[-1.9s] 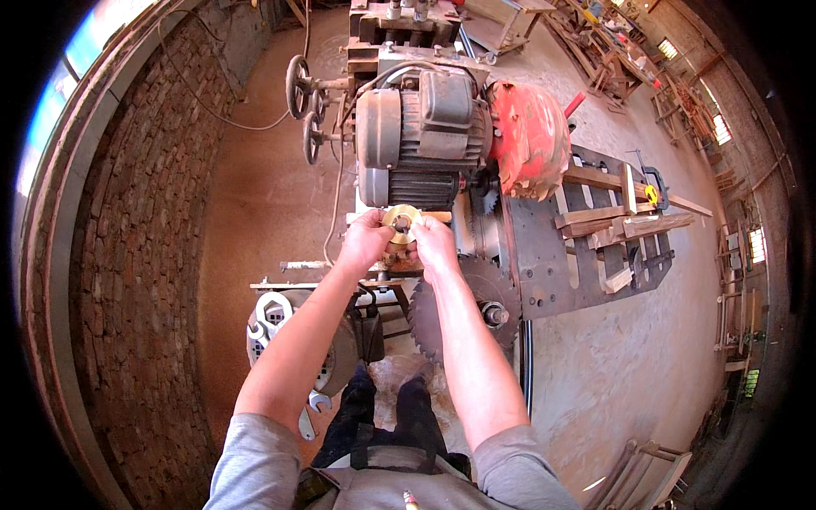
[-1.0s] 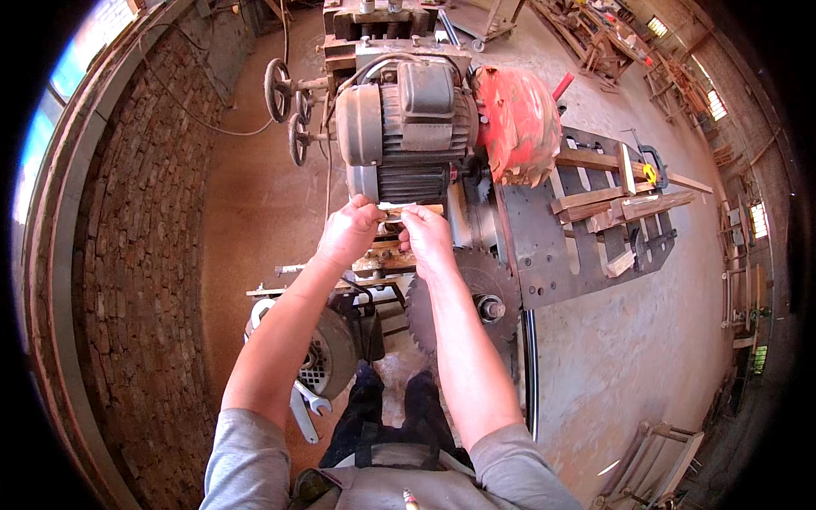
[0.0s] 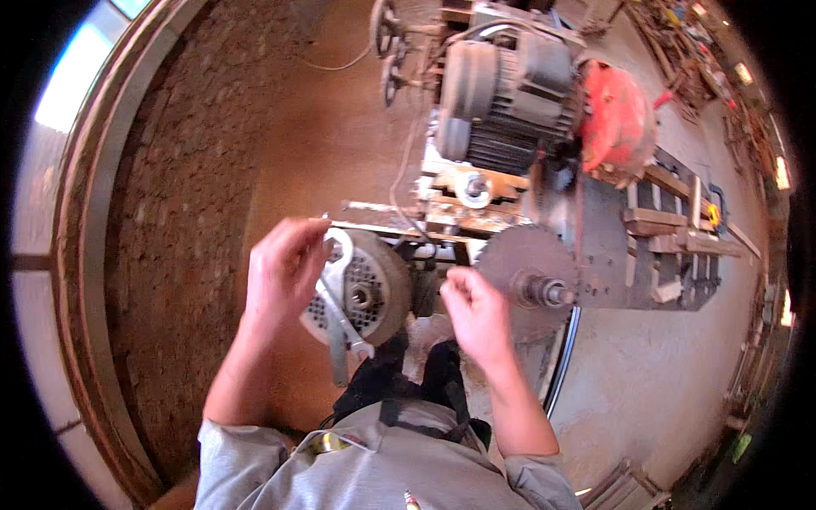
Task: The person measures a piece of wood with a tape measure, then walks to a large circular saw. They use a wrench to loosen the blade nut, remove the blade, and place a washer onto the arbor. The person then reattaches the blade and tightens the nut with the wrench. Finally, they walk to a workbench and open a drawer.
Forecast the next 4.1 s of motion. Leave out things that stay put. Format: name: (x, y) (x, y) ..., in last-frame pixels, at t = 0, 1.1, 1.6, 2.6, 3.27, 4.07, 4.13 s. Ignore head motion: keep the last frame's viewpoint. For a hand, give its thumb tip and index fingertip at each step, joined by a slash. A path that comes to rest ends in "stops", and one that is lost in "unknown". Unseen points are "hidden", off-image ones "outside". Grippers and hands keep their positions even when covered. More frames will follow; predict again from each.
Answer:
lit cigarette: (411, 501) (411, 501) (411, 501) (446, 465) (573, 411) hidden hidden
left hand: (327, 245)/(328, 228) (330, 324)/(316, 298) (385, 316)/(380, 287) (548, 307)/(557, 302) (537, 293)/(530, 284) (558, 302)/(548, 284) (555, 301)/(544, 286)
right hand: (445, 288)/(449, 277) (414, 325)/(428, 297) (552, 304)/(575, 279) outside (681, 488)/(693, 475) (613, 419)/(601, 410) (613, 419)/(601, 410)

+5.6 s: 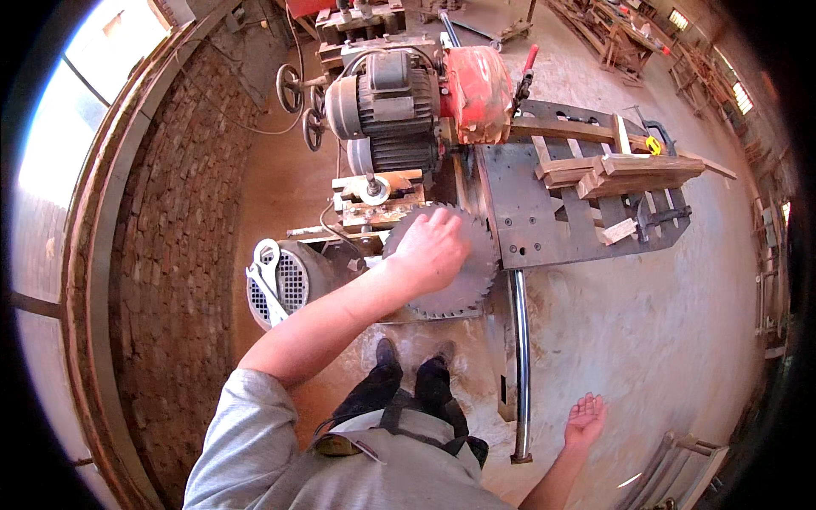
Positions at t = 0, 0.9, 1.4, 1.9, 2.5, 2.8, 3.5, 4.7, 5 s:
large flat ring wrench: (269, 280) (269, 280) (266, 298) (274, 290) (421, 294) (427, 295) (456, 290) (425, 270) (422, 271)
silver open-end wrench: (268, 295) (268, 295) (268, 295) (309, 295) (443, 294) (442, 288) (433, 282) (454, 285) (455, 289)
lit cigarette: hidden (409, 508) (389, 494) stops
left hand: (462, 251)/(451, 238) (265, 335)/(249, 318) (282, 332)/(291, 333) (291, 335)/(297, 333) (407, 332)/(418, 334) (420, 331)/(428, 336) (468, 343)/(477, 331) (397, 336)/(397, 357) (392, 336)/(391, 354)
right hand: (608, 403)/(597, 396) (509, 508)/(304, 505) (301, 328)/(317, 306) (322, 341)/(327, 351) (436, 332)/(425, 332) (436, 321)/(427, 330) (412, 305)/(404, 311) (465, 319)/(441, 329) (465, 317)/(444, 331)

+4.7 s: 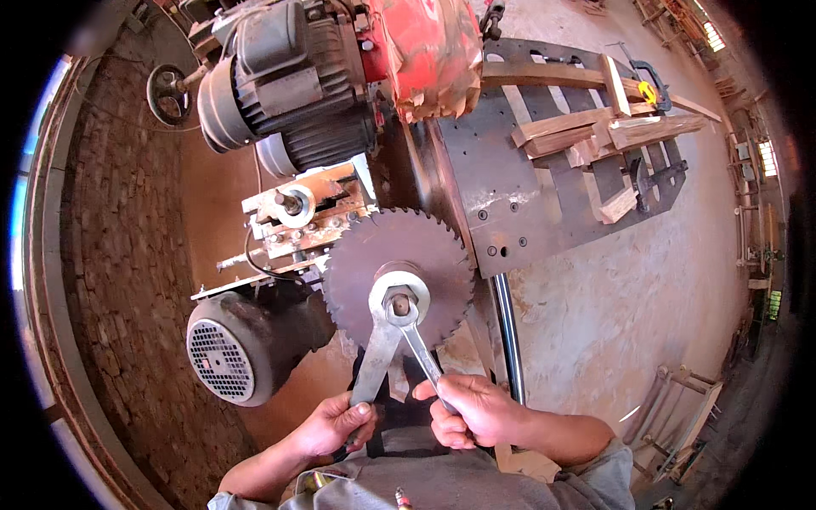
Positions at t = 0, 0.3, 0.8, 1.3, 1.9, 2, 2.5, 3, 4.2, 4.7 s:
large flat ring wrench: (379, 351) (375, 343) (316, 309) (238, 307) (250, 232) (257, 219) (251, 197) (274, 195) hidden hidden
silver open-end wrench: (422, 353) (425, 353) (486, 420) (319, 402) (181, 267) (184, 244) (238, 188) (222, 212) (478, 485) outside
left hand: (365, 403)/(371, 421) (359, 400)/(364, 414) (341, 403)/(353, 407) (252, 331)/(269, 345) (227, 227)/(248, 234) (235, 214)/(258, 231) (251, 232)/(257, 215) (262, 230)/(267, 226) (166, 310)/(168, 280) outside/(560, 499)
right hand: (442, 379)/(415, 396) (443, 372)/(419, 391) (418, 419)/(411, 428) (318, 393)/(318, 395) (223, 283)/(232, 284) (226, 265)/(234, 268) (261, 214)/(265, 220) (252, 235)/(260, 246) (443, 468)/(428, 460) (571, 494)/(562, 484)

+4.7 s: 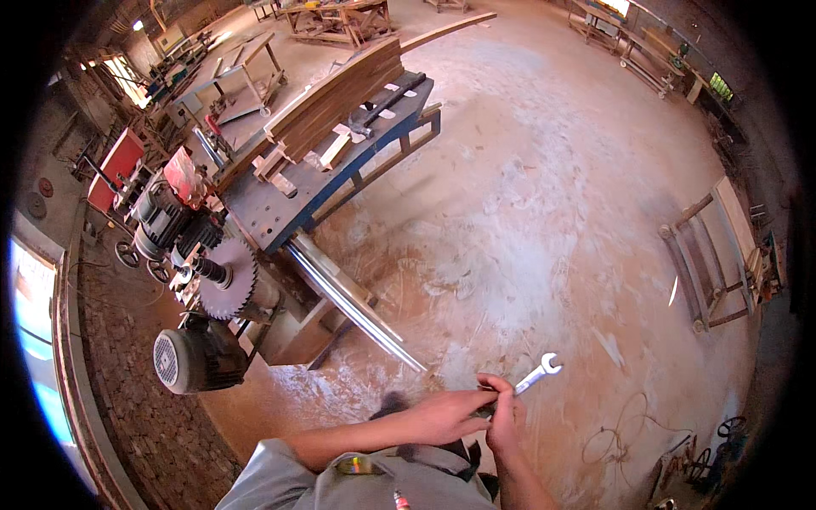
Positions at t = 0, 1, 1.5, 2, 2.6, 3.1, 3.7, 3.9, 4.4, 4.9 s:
silver open-end wrench: (525, 382) (419, 153) (416, 82) (371, 111) (416, 45) hidden hidden hidden hidden hidden
lit cigarette: (400, 500) (400, 500) (400, 500) (400, 500) (400, 500) outside outside outside outside (462, 4)
left hand: (482, 423)/(491, 400) (427, 203)/(424, 197) (413, 106)/(414, 106) (364, 129)/(364, 129) (447, 62)/(451, 65) outside outside outside outside (464, 4)/(465, 4)
right hand: (506, 387)/(484, 381) (575, 264)/(572, 267) (588, 210)/(586, 218) (561, 118)/(560, 126) (541, 89)/(540, 95) (544, 52)/(543, 55) (578, 91)/(577, 94) (567, 69)/(567, 71) (526, 25)/(527, 27) (494, 25)/(495, 25)

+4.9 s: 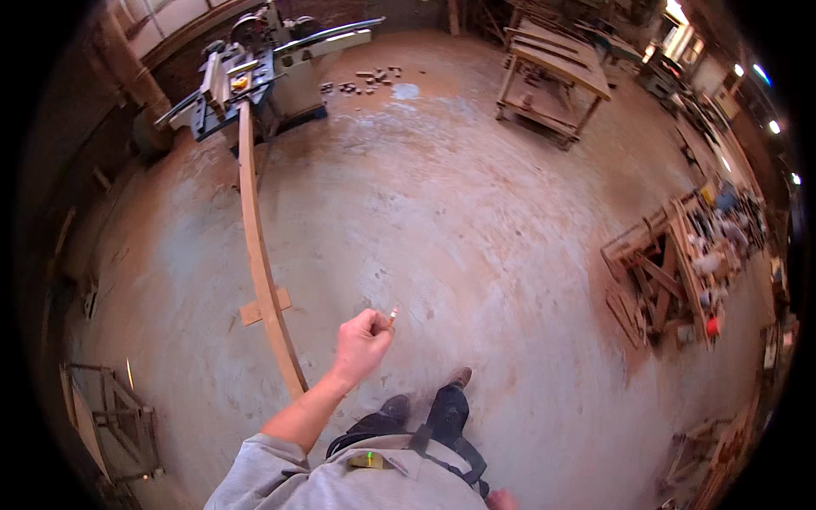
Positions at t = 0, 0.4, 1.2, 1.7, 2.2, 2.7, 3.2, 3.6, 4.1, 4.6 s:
lit cigarette: (391, 317) (374, 253) (324, 77) (281, 62) (260, 64) (249, 66) (242, 69) (212, 80) (182, 127) (183, 125)
pale notched wood block: (243, 68) (243, 68) (243, 68) (243, 68) (243, 68) (238, 77) (245, 60) (212, 75) (188, 112) (191, 112)
left hand: (387, 327)/(380, 326) (371, 266)/(366, 261) (326, 86)/(329, 78) (286, 62)/(285, 63) (264, 62)/(264, 63) (256, 63)/(252, 66) (257, 60)/(243, 68) (230, 77)/(215, 80) (196, 124)/(186, 123) (194, 126)/(188, 122)
right hand: (503, 482)/(498, 486) (560, 366)/(555, 370) (493, 222)/(493, 228) (382, 93)/(382, 98) (260, 65)/(262, 60) (247, 77)/(249, 79) (258, 61)/(256, 69) (256, 65)/(250, 68) (268, 65)/(260, 69) (268, 66)/(267, 67)

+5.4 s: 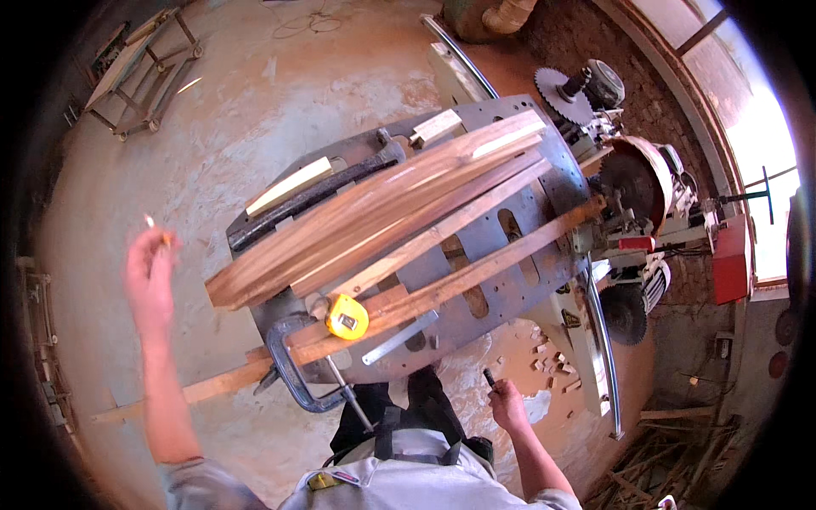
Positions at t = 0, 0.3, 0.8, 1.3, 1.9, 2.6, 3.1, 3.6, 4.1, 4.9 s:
lit cigarette: (150, 223) (268, 370) (328, 317) (356, 305) (394, 337) (472, 406) (510, 436) hidden hidden hidden
yellow tape measure: (347, 317) (347, 317) (350, 316) (364, 327) (394, 360) (395, 352) hidden hidden hidden hidden
dark metal bolt: (490, 379) (508, 382) (542, 409) (504, 442) (493, 437) (453, 466) (477, 502) outside hidden hidden
left hand: (166, 248)/(164, 230) (282, 382)/(282, 374) (362, 349)/(345, 316) (372, 339)/(375, 308) (396, 367)/(410, 342) (403, 367)/(423, 343) (484, 456)/(508, 441) (476, 502)/(482, 501) outside outside
right hand: (492, 395)/(495, 390) (505, 392)/(511, 393) (531, 412)/(533, 421) (494, 443)/(494, 452) (483, 436)/(484, 447) (451, 472)/(450, 474) (474, 506)/(466, 504) outside outside outside

